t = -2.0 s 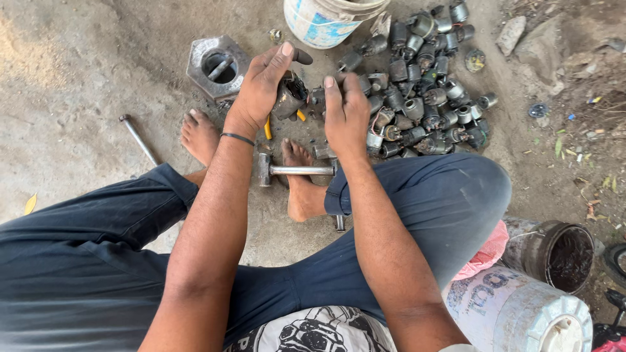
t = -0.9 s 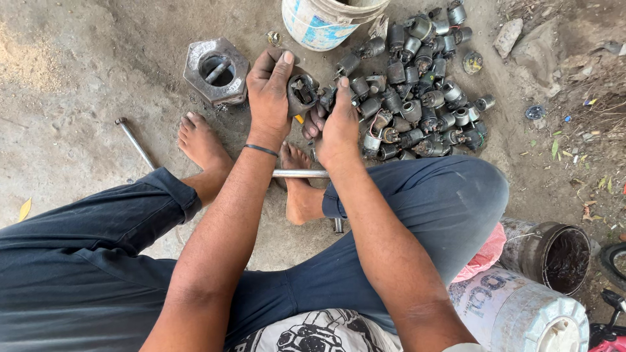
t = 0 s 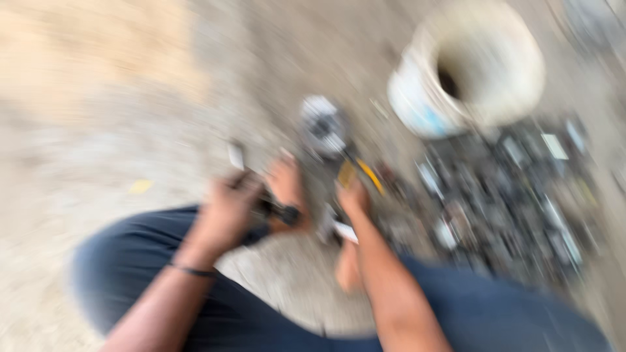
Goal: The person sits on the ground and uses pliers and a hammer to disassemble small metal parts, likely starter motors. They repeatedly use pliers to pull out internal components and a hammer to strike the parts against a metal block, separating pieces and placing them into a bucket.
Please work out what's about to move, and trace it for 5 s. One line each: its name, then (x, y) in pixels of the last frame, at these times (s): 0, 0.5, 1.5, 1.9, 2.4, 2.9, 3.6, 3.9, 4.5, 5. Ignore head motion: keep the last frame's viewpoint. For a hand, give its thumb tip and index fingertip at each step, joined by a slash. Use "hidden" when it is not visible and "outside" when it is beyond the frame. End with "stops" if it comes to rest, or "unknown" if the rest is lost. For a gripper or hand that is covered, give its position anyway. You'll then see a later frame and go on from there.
yellow-handled pliers: (358, 168) (329, 174) (231, 335) (289, 262) (304, 266) outside outside outside (322, 322) (315, 325)
cylindrical metal solenoid housing: (256, 198) (256, 160) (222, 174) (255, 176) (268, 195) (292, 200) (320, 237) (362, 168) stops
black solenoid cap with terminals: (286, 213) (294, 168) (271, 172) (288, 184) (303, 200) (290, 218) (308, 239) (317, 217) (301, 194) (297, 200)
left hand: (266, 174)/(271, 179) (278, 157)/(273, 148) (223, 144)/(229, 158) (269, 156)/(264, 165) (282, 174)/(274, 173) (305, 183)/(306, 179) (319, 251)/(337, 204) (319, 232)/(327, 192) (281, 191)/(309, 177) (293, 188)/(309, 190)
right hand: (338, 185)/(352, 186) (332, 172)/(344, 166) (277, 271)/(267, 238) (291, 246)/(284, 232) (290, 243)/(293, 227) (302, 308)/(286, 298) (361, 308)/(349, 332) (319, 339)/(288, 324) (321, 260)/(324, 247) (314, 257)/(323, 241)

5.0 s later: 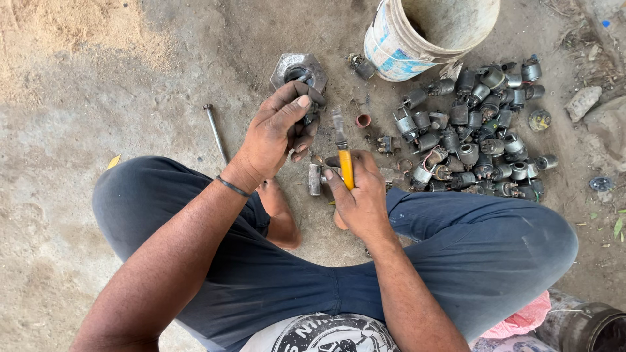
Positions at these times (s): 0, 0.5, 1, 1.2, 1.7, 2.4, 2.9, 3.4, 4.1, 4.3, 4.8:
yellow-handled pliers: (343, 153) (334, 147) (324, 140) (317, 143) (314, 151) (377, 136) (428, 178) (321, 157) (331, 150) (421, 197) (323, 154)
black solenoid cap with terminals: (308, 112) (309, 116) (306, 104) (299, 106) (292, 113) (291, 101) (307, 112) (299, 112) (294, 108) stops
left hand: (304, 99)/(318, 103) (310, 99)/(321, 106) (306, 90)/(302, 99) (300, 75)/(303, 97) (296, 84)/(309, 103) (311, 115)/(304, 88) (296, 94)/(313, 110) (280, 76)/(309, 91) (276, 74)/(299, 96) (272, 74)/(296, 97) (277, 75)/(303, 85)
right hand: (327, 173)/(333, 161) (325, 169)/(334, 165) (317, 159)/(332, 154) (311, 166)/(324, 161) (311, 176)/(321, 172) (365, 154)/(377, 148) (383, 164)/(406, 152) (327, 170)/(347, 153) (327, 164)/(352, 148) (338, 162)/(359, 155) (325, 178)/(347, 163)

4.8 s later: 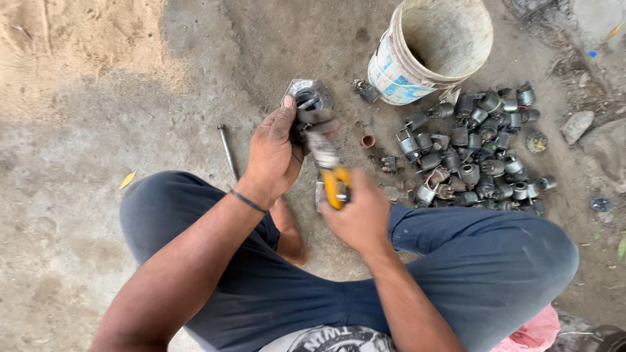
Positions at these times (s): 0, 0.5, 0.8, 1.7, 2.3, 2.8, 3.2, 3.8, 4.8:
yellow-handled pliers: (331, 171) (439, 208) (337, 175) (339, 171) (338, 172) (318, 181) (324, 174) (304, 201) (308, 196)
black solenoid cap with terminals: (300, 129) (301, 127) (299, 126) (302, 119) (303, 127) (293, 133) (294, 135) (291, 136) (285, 143)
left hand: (289, 98)/(313, 107) (286, 100)/(306, 111) (285, 96)/(306, 109) (283, 100)/(312, 117) (290, 101)/(308, 116) (286, 99)/(307, 118) (294, 102)/(309, 127) (288, 101)/(297, 125) (288, 108)/(293, 129)
right hand: (332, 194)/(353, 180) (367, 201)/(390, 190) (327, 196)/(347, 183) (332, 192)/(332, 171) (328, 198)/(324, 192) (317, 208)/(315, 203) (322, 197)/(325, 191) (316, 214)/(304, 222) (314, 218)/(306, 217)

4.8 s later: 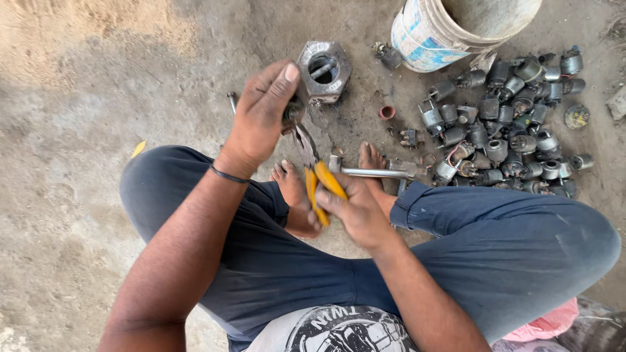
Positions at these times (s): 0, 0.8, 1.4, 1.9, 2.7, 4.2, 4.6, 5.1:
yellow-handled pliers: (315, 171) (341, 143) (331, 129) stops
small steel-handled hammer: (358, 171) (358, 171) (325, 156) (306, 142) (256, 36) (306, 83) (312, 90) (315, 93)
black solenoid cap with terminals: (291, 113) (289, 74) (295, 75) (302, 87) (309, 87) (310, 89) (306, 90) (300, 96)
left hand: (294, 72)/(300, 97) (296, 89)/(289, 69) (305, 84)/(297, 74) (312, 93)/(301, 85) (316, 96)/(303, 86) (319, 95)/(307, 81) (309, 91)/(302, 83) (302, 91)/(304, 84)
right hand: (321, 195)/(313, 193) (344, 148)/(352, 153) (342, 180)/(351, 164) (341, 175)/(354, 172) (332, 79)/(337, 88) (342, 103)/(345, 115) (336, 111)/(342, 117) (333, 112)/(339, 119)

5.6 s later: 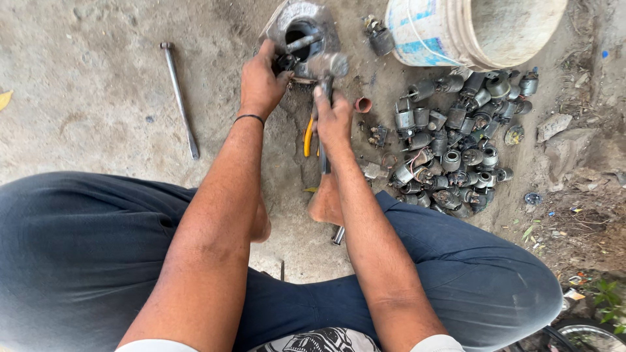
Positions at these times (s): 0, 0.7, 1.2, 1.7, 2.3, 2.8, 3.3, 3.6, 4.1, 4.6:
yellow-handled pliers: (311, 131) (311, 131) (311, 131) (311, 131) (311, 131) (311, 131) (311, 131) (311, 131) (311, 131) (324, 119)
small steel-handled hammer: (326, 90) (371, 47) (338, 77) (307, 127) (313, 152) (303, 163) stops
left hand: (290, 73)/(279, 54) (287, 74)/(279, 56) (288, 77)/(281, 55) (292, 73)/(275, 61) (280, 68)/(281, 62) (275, 74)/(279, 63) (288, 80)/(282, 67) stops
right hand: (319, 90)/(318, 97) (360, 51)/(351, 52) (331, 72)/(324, 87) (296, 124)/(300, 137) (302, 154)/(305, 159) (298, 158)/(309, 167) (321, 152)/(322, 153) (331, 140)/(332, 139) (329, 139)/(339, 133) (340, 134)/(339, 131)

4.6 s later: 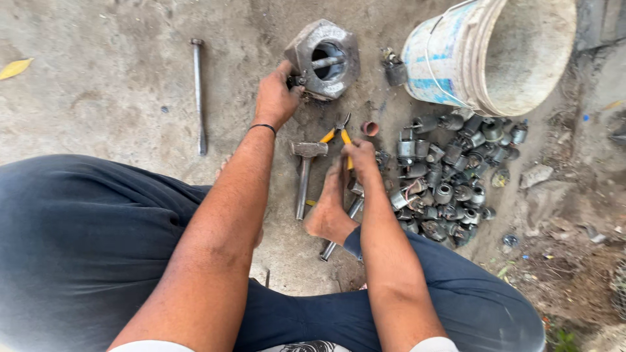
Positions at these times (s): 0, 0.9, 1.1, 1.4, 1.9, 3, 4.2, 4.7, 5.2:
yellow-handled pliers: (340, 135) (329, 106) (314, 113) (315, 116) (362, 136) stops
small steel-handled hammer: (305, 171) (305, 171) (305, 171) (305, 171) (311, 168) (335, 103) (301, 156) stops
black solenoid cap with terminals: (295, 81) (300, 80) (296, 78) (295, 80) (297, 80) (289, 75) (322, 91) stops
left hand: (303, 88)/(294, 75) (303, 87)/(298, 79) (304, 87)/(298, 77) (300, 89)/(300, 75) (297, 87)/(295, 78) (290, 81)/(290, 68) (319, 84)/(321, 78) (320, 83)/(320, 84) (320, 81)/(319, 83)
right hand: (342, 148)/(341, 145) (320, 110)/(338, 85) (315, 118)/(329, 95) (314, 124)/(331, 100) (303, 169)/(325, 160) (319, 106)/(335, 106) (333, 94)/(332, 92) (330, 99)/(331, 94) (330, 102)/(331, 96)

